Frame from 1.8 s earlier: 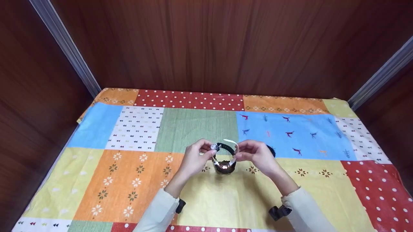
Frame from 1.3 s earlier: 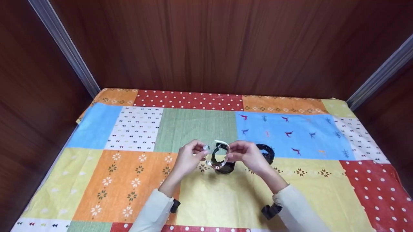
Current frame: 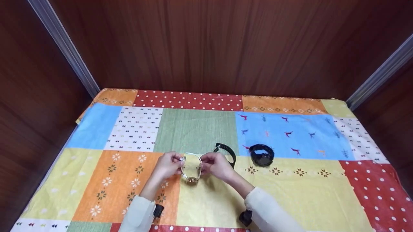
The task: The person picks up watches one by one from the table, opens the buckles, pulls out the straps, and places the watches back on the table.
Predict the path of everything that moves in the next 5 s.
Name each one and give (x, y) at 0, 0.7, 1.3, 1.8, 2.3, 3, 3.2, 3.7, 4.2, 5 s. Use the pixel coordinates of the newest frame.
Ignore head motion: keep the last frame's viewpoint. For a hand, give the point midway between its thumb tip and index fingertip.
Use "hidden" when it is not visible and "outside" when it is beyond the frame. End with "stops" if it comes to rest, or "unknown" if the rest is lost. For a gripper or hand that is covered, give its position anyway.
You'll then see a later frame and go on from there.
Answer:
left hand: (187, 160) (186, 162) (183, 162) (184, 163) (183, 164) (184, 165) (183, 165) stops
right hand: (203, 161) (205, 161) (203, 165) (195, 174) (195, 176) (198, 175) (199, 172) (201, 163) stops

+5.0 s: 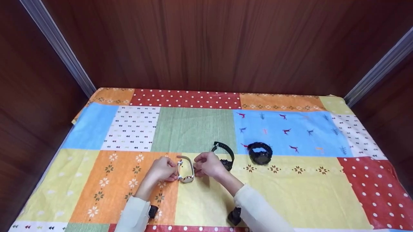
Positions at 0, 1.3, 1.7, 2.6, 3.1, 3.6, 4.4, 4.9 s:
left hand: (179, 166) (181, 161) (181, 161) (195, 161) (207, 157) (224, 153) (246, 152) (252, 152)
right hand: (197, 162) (231, 149) (259, 143) (281, 148) (279, 152) stops

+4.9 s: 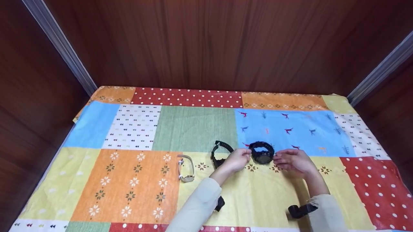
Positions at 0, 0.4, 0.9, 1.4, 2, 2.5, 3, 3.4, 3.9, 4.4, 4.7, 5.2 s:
black digital watch: (261, 153) (262, 153) (262, 153) (262, 155) (260, 152) (247, 149) (239, 144) (236, 141) (235, 142) (237, 145) stops
left hand: (253, 152) (254, 150) (254, 149) (255, 150) (253, 148) (239, 144) (229, 139) (226, 136) (226, 139) (228, 138) (229, 139) (229, 142)
right hand: (278, 153) (278, 152) (278, 152) (278, 153) (277, 150) (266, 148) (258, 142) (255, 139) (252, 139) stops

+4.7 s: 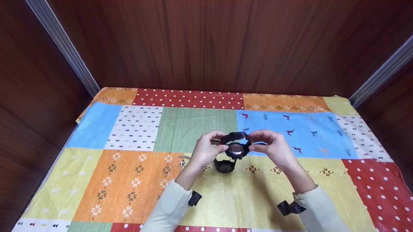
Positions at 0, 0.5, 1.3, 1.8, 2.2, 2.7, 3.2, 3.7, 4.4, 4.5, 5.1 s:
left hand: (230, 140) (230, 143) (237, 140) stops
right hand: (251, 140) (251, 142) (247, 141) (245, 141) (244, 142) (242, 144) (241, 146) (242, 146) (241, 147) (240, 147) (243, 144)

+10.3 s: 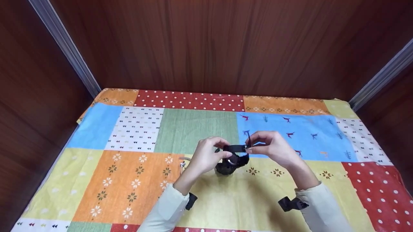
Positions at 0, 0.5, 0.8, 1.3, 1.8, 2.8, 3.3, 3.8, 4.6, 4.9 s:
left hand: (234, 147) (232, 148) (232, 148) (233, 148) (232, 148) (233, 150) (240, 147) (241, 146) (242, 149) (241, 150)

